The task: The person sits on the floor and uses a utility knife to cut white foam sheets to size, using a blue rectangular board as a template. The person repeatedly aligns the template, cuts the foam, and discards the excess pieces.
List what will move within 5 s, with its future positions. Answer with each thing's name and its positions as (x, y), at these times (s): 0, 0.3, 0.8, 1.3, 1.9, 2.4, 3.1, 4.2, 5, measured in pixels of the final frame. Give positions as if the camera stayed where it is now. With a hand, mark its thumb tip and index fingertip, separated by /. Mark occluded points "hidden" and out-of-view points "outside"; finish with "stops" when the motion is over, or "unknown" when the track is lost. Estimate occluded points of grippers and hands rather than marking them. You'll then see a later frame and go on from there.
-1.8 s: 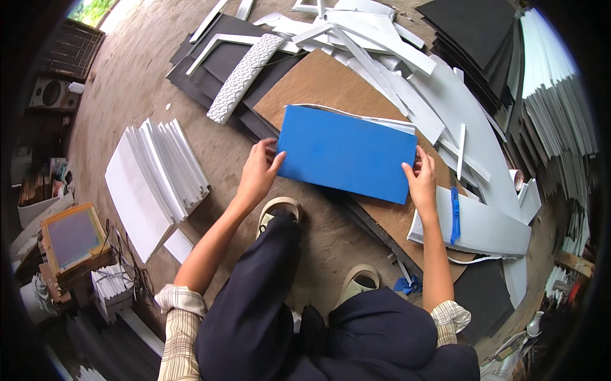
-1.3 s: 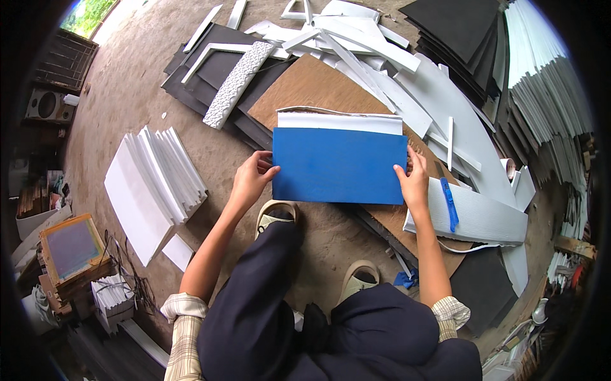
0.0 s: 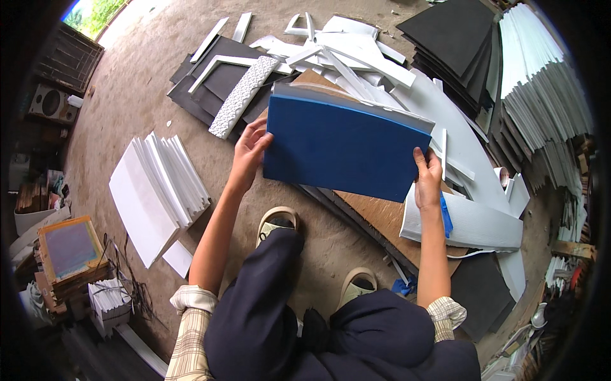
blue rectangular template board: (346, 148) (335, 131) (322, 160) (321, 158) (324, 159) (323, 159) (327, 163) (325, 158) (328, 162)
short white foam sheet: (353, 103) (377, 109) (362, 161) (364, 160) (365, 161) (365, 161) (368, 156) (363, 162) (363, 162)
blue utility knife: (446, 214) (446, 214) (446, 214) (446, 214) (446, 214) (446, 214) (446, 214) (410, 166) (370, 138)
left hand: (271, 133)/(267, 119) (318, 151)/(309, 135) (312, 162)/(294, 151) (298, 153)/(292, 142) (301, 154)/(289, 143) (300, 156)/(286, 145) (339, 182)/(343, 149) (335, 184)/(330, 132) (349, 190)/(346, 129)
right hand: (416, 148)/(415, 142) (389, 172)/(388, 171) (375, 207)/(379, 195) (362, 197)/(366, 181) (363, 196)/(367, 181) (363, 195)/(367, 181) (358, 194)/(371, 178) (397, 147)/(399, 152) (361, 124)/(369, 120)

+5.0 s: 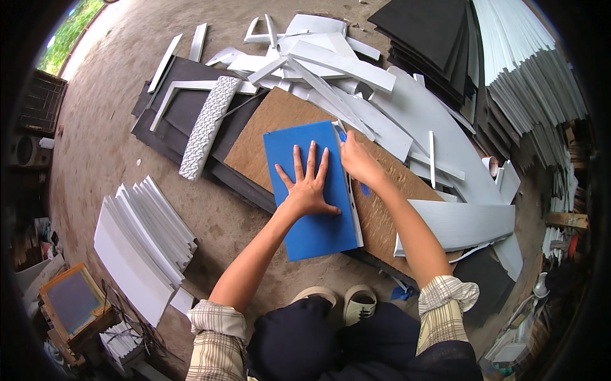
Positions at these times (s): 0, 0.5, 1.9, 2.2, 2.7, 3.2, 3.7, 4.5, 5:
blue rectangular template board: (310, 190) (307, 192) (309, 193) (311, 192) (312, 191) (312, 190) (313, 188) (310, 182) (312, 164)
blue utility knife: (353, 162) (351, 162) (352, 163) (356, 171) (384, 236) (350, 159) (374, 227) (375, 244) (372, 223)
right hand: (340, 143)/(348, 136) (330, 132)/(338, 130) (334, 135)/(340, 133) (340, 157)/(345, 167) (363, 208)/(364, 209) (331, 134)/(334, 134) (350, 206)/(354, 212) (357, 219)/(360, 228) (357, 205)/(356, 212)

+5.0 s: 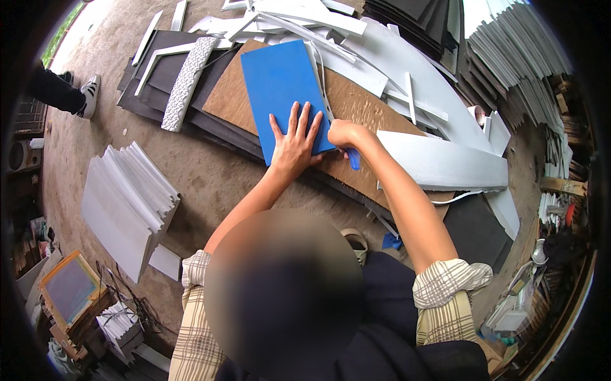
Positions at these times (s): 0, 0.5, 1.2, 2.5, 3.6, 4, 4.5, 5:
blue rectangular template board: (286, 101) (286, 100) (285, 97) (284, 98) (235, 95) (238, 101) stops
short white foam sheet: (321, 88) (321, 88) (321, 88) (321, 88) (361, 56) (291, 59) (314, 88) (335, 171)
blue utility knife: (351, 154) (345, 198) (322, 105) (367, 183) (373, 142) (373, 142) (388, 130) (430, 116)
left hand: (320, 157)/(321, 114) (318, 154)/(318, 111) (316, 162)/(307, 114) (321, 152)/(311, 111) (285, 100)/(280, 85) (287, 84)/(273, 70) (301, 120)/(288, 104) (339, 110)/(335, 65)
right hand: (336, 141)/(337, 149) (336, 169)/(340, 166) (316, 96)/(319, 95) (356, 156)/(362, 155) (392, 100)/(394, 87) (383, 123)/(388, 110) (385, 124)/(391, 112) (421, 112)/(420, 84)

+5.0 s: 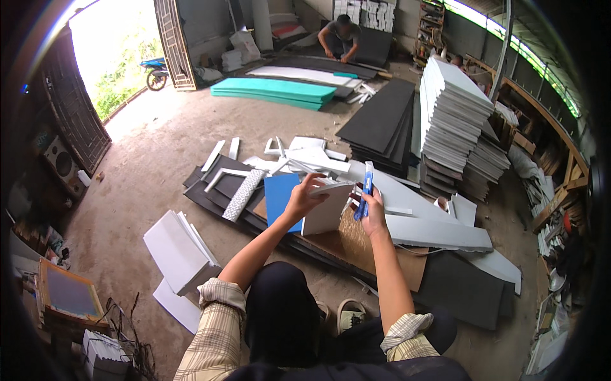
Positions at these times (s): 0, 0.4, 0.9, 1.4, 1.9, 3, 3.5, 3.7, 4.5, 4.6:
blue utility knife: (366, 190) (370, 196) (353, 202) (353, 202) (351, 197) (352, 205) (351, 201) (346, 205) (344, 222) (343, 230)
left hand: (328, 198)/(325, 178) (325, 188)/(330, 171) (335, 185)/(336, 176) (337, 184)/(337, 179) (337, 188)/(337, 183) (339, 191)/(339, 183) (338, 192)/(338, 182) (333, 190)/(333, 180) (343, 192)/(337, 183) (343, 192)/(338, 182)
right hand: (365, 193)/(365, 182) (368, 195)/(360, 205) (351, 210)/(355, 215) (352, 209)/(355, 216) (350, 203)/(353, 212) (351, 214)/(357, 219) (346, 213)/(352, 212) (344, 216)/(348, 218) (340, 230)/(341, 237) (340, 234)/(342, 241)

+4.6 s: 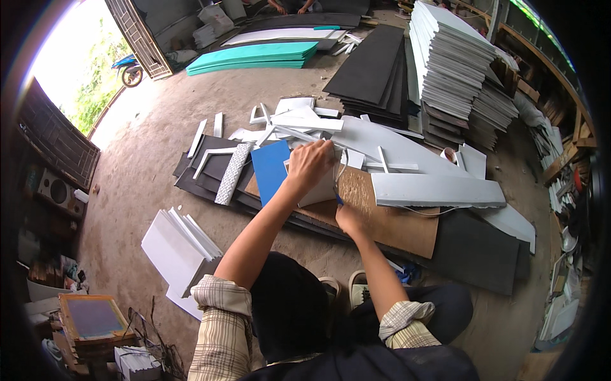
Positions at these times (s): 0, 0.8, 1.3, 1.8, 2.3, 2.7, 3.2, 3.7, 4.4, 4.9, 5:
short white foam sheet: (318, 181) (319, 180) (318, 181) (314, 183) (307, 184) (293, 182) (307, 142) (277, 136) (152, 299) (192, 302) (189, 301)
blue utility knife: (340, 201) (339, 202) (337, 204) (340, 205) (332, 209) (344, 222) (374, 211) stops
thin white foam offcut strip: hidden hidden hidden hidden hidden (300, 139) (294, 157) stops
left hand: (333, 159)/(326, 149) (325, 152)/(321, 148) (323, 159)/(321, 151) (322, 151)/(319, 147) (320, 153)/(313, 150) (286, 150)/(275, 146) (265, 150)/(264, 157) (254, 166)/(246, 158) (184, 334)/(174, 328) (210, 326)/(203, 323) (207, 324)/(200, 321)
right hand: (338, 204)/(342, 210) (337, 204)/(340, 210) (338, 207)/(339, 210) (344, 206)/(343, 209) (336, 216)/(339, 217) (344, 226)/(352, 225) (369, 200)/(378, 192) (293, 168)/(304, 155) (196, 308)/(179, 291) (221, 307)/(214, 299) (219, 307)/(211, 298)

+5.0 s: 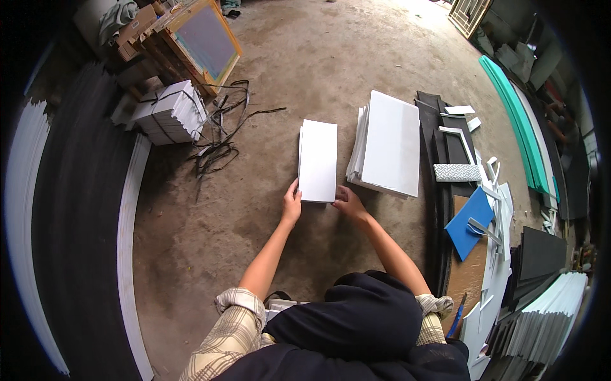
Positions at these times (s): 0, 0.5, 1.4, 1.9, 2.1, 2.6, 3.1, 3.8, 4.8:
blue rectangular template board: (470, 224) (470, 224) (470, 224) (470, 224) (470, 224) (470, 224) (470, 224) (485, 221) (464, 293)
short white foam sheet: (319, 161) (322, 179) stops
blue utility knife: (457, 317) (457, 318) (457, 319) (437, 358) (426, 366) (452, 380) (467, 335) (472, 305) (451, 360)
long white foam sheet: (473, 338) (473, 338) (473, 338) (465, 352) (463, 353) (478, 325) (464, 318) (462, 318) (461, 343)
left hand: (300, 191)/(297, 180) (355, 203)/(353, 184) (465, 261)/(468, 260) (452, 323)/(466, 333) (455, 329)/(462, 339) (488, 273)/(483, 277) (469, 248)/(473, 236) (473, 213)/(469, 205) (471, 259)/(475, 250)
right hand: (333, 203)/(335, 187) (390, 242)/(385, 229) (450, 317)/(464, 310) (441, 357)/(444, 355) (433, 365)/(435, 363) outside (471, 331)/(472, 330) (459, 298)/(474, 300) (455, 323)/(469, 326)

